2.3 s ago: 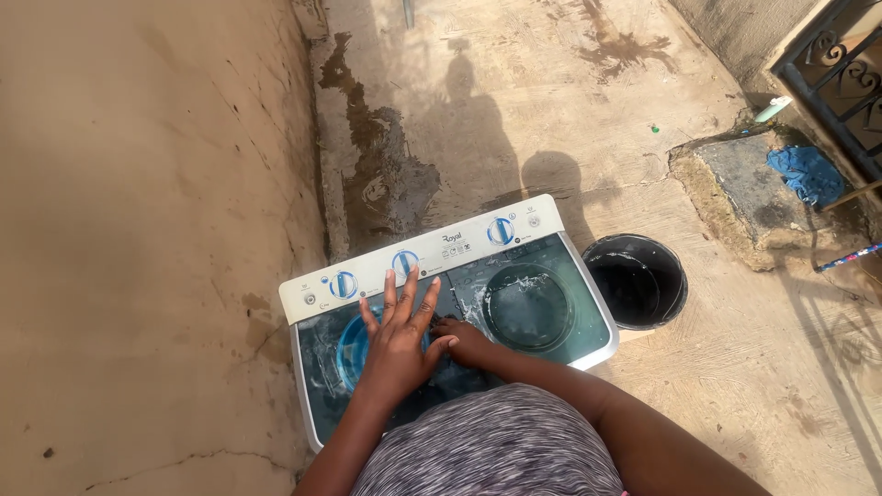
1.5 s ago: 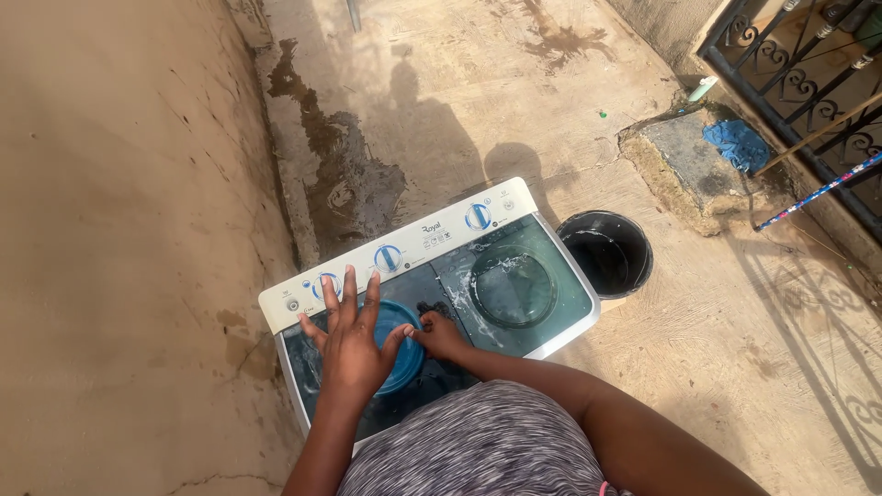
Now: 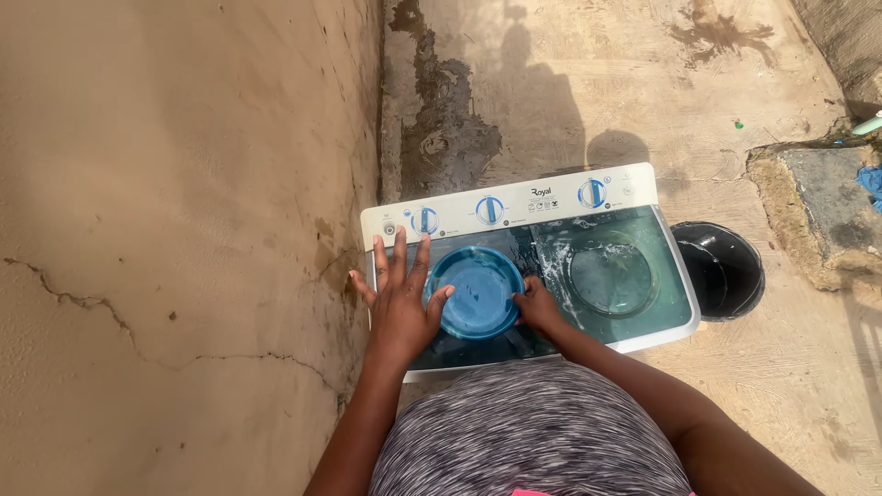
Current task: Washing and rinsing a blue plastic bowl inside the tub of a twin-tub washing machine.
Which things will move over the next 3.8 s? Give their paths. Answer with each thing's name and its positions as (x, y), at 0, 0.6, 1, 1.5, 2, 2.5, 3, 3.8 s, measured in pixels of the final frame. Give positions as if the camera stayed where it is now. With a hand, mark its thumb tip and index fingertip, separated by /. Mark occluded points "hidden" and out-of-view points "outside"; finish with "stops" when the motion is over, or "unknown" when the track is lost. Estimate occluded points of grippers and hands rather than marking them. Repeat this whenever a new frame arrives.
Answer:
blue plastic bowl: (475, 292) (575, 264) (648, 250) (667, 245) (677, 245) (682, 245) (683, 250) (599, 273)
left hand: (453, 288)/(428, 238) (494, 273)/(473, 220) (543, 256)/(523, 205) (581, 253)/(562, 199) (601, 251)/(582, 198) (606, 254)/(592, 199) (607, 258)/(593, 210) (560, 271)/(533, 226)
right hand: (512, 294)/(519, 291) (603, 280)/(611, 280) (661, 274)/(666, 274) (671, 266)/(673, 264) (670, 264)/(672, 260) (671, 258)/(677, 255) (671, 269)/(676, 266) (596, 277)/(603, 270)

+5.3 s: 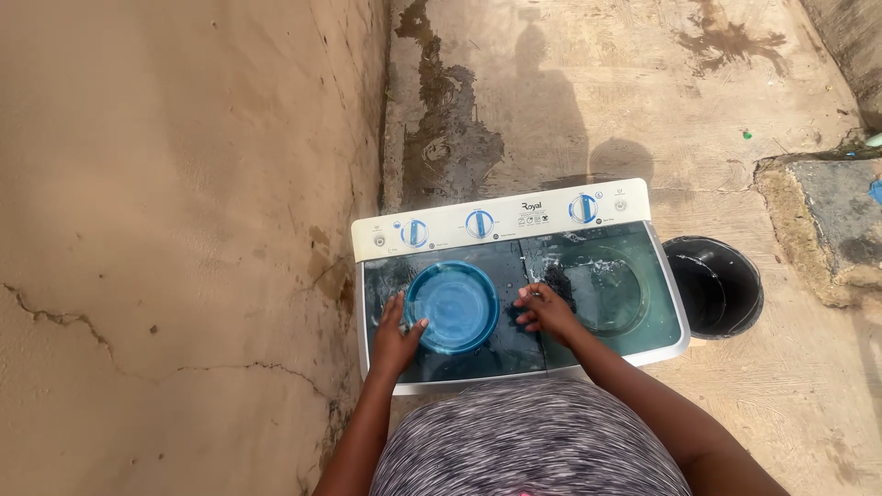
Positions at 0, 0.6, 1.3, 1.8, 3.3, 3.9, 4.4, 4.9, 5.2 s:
blue plastic bowl: (451, 306) (452, 305) (471, 306) (543, 288) (594, 272) (569, 278) (578, 281) (592, 281) (598, 279)
left hand: (427, 320)/(399, 290) (430, 318)/(415, 301) (448, 333)/(433, 305) (521, 316)/(502, 288) (579, 302)/(550, 273) (556, 309)/(524, 286) (562, 311)/(531, 287) (577, 308)/(552, 282) (582, 307)/(556, 278)
right hand: (520, 292)/(520, 293) (634, 326)/(622, 329) (629, 286)/(618, 291) (621, 244)/(619, 242) (617, 169)/(616, 173) (571, 182)/(558, 183) (623, 189)/(621, 182) (599, 261)/(594, 262) (616, 226)/(613, 228)

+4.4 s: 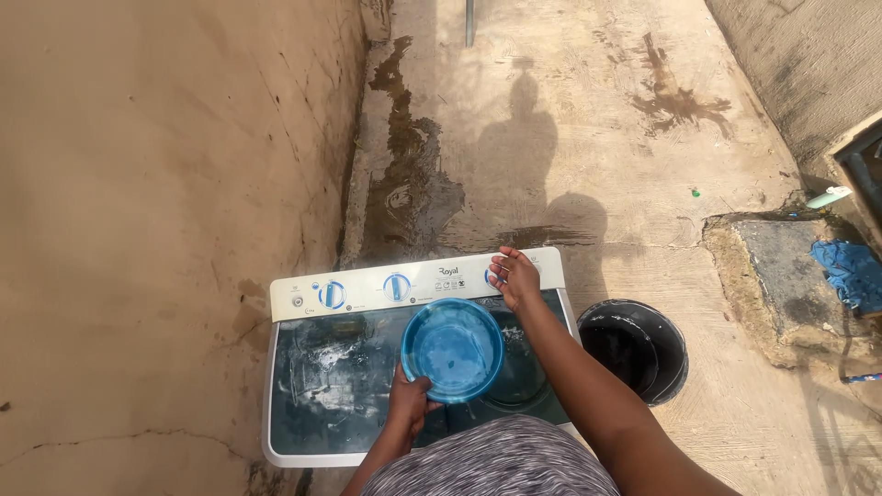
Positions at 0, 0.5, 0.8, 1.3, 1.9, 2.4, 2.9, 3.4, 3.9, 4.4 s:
blue plastic bowl: (452, 350) (464, 350) (470, 349) (453, 350) (442, 346) (460, 348) (472, 347) (472, 340) (459, 344) (461, 346)
left hand: (429, 382)/(408, 353) (443, 380)/(428, 349) (448, 378)/(431, 346) (432, 383)/(409, 357) (421, 379)/(402, 352) (438, 380)/(417, 349) (450, 376)/(435, 344) (449, 372)/(429, 340) (439, 376)/(418, 349) (440, 378)/(420, 351)
right hand: (502, 257)/(502, 249) (481, 327)/(477, 328) (488, 295)/(483, 298) (523, 223)/(521, 229) (495, 246)/(485, 247) (500, 280)/(497, 273) (489, 325)/(479, 325) (512, 241)/(508, 243) (524, 246)/(514, 243) (559, 258)/(551, 255)

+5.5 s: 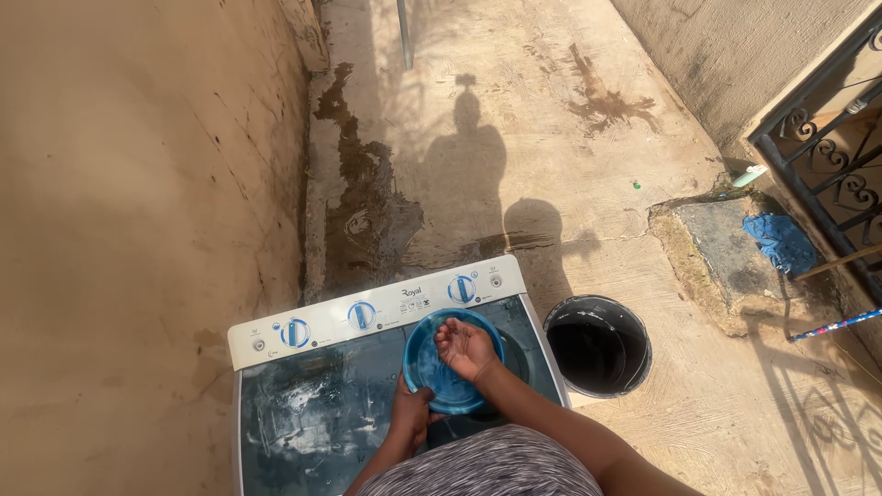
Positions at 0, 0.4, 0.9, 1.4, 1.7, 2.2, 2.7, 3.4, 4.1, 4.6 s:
blue plastic bowl: (452, 361) (448, 363) (426, 369) (433, 369) (440, 369) (453, 368) (462, 361) (432, 369) (432, 372) (447, 369)
left hand: (432, 393)/(413, 362) (428, 397)/(405, 365) (409, 407)/(386, 380) (414, 405)/(394, 379) (420, 405)/(395, 377) (431, 403)/(415, 371) (440, 392)/(421, 358) (414, 406)/(391, 379) (413, 409)/(390, 382) (425, 404)/(406, 373)
right hand: (455, 321)/(450, 324) (474, 255)/(472, 257) (484, 255)/(473, 257) (514, 261)/(505, 260) (515, 285)/(507, 279) (460, 341)/(456, 335) (474, 315)/(471, 319) (477, 264)/(466, 265) (503, 252)/(499, 246) (450, 340)/(441, 337)

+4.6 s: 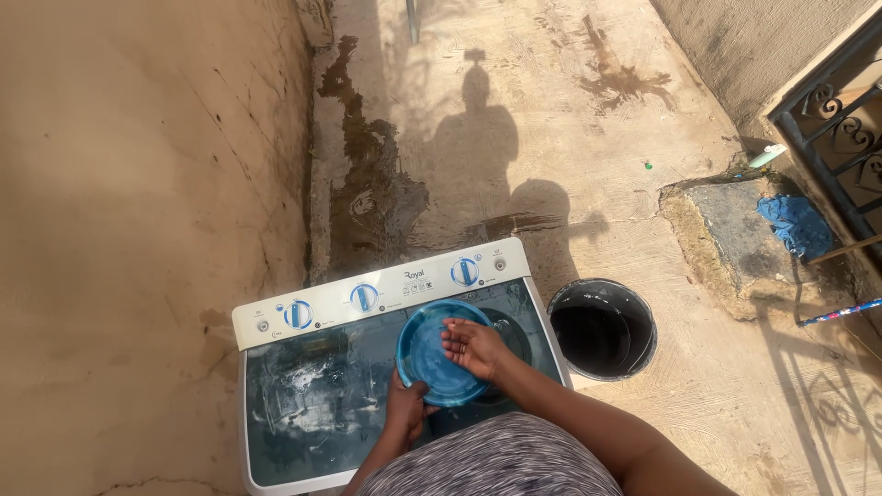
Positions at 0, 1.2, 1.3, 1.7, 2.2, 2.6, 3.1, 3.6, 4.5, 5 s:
blue plastic bowl: (449, 353) (429, 355) (425, 355) (419, 360) (447, 363) (474, 369) (460, 372) (412, 385) (449, 377) (467, 377)
left hand: (427, 386)/(409, 356) (409, 391)/(385, 364) (406, 391)/(384, 364) (401, 397)/(376, 368) (425, 396)/(403, 362) (447, 398)/(428, 358) (433, 401)/(413, 364) (387, 421)/(365, 390) (423, 410)/(406, 371) (439, 403)/(421, 366)
right hand: (452, 324)/(444, 320) (485, 246)/(476, 243) (497, 245)/(489, 240) (512, 253)/(505, 246) (470, 315)/(465, 309) (486, 349)/(483, 355) (487, 281)/(483, 283) (453, 246)/(444, 248) (447, 353)/(439, 350) (481, 347)/(470, 348)

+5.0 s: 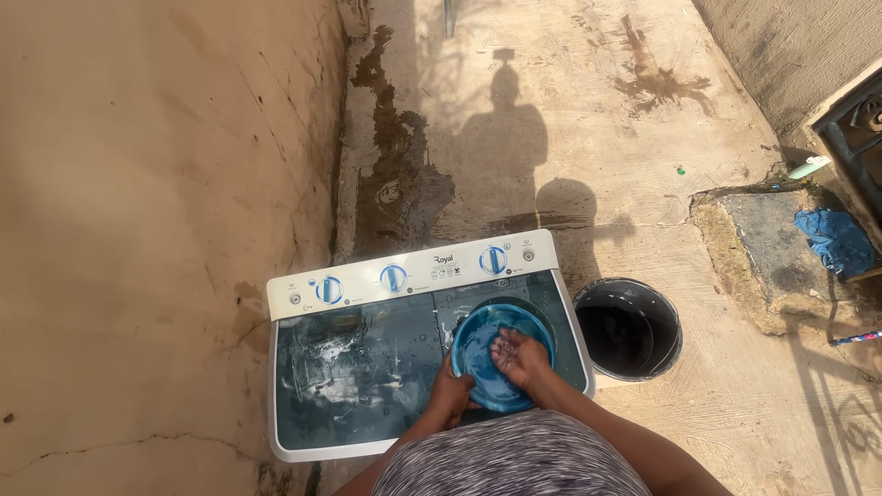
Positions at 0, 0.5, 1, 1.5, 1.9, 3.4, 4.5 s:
blue plastic bowl: (503, 357) (477, 360) (460, 359) (473, 358) (485, 358) (453, 366) (485, 361)
left hand: (474, 379)/(457, 344) (450, 387)/(429, 352) (436, 389)/(413, 356) (447, 388)/(428, 353) (457, 387)/(441, 351) (429, 397)/(407, 365) (458, 389)/(439, 350)
right hand: (516, 331)/(505, 331) (509, 245)/(501, 244) (494, 243)/(485, 243) (516, 254)/(508, 250) (505, 308)/(498, 303) (494, 236)/(484, 235) (496, 322)/(489, 319)

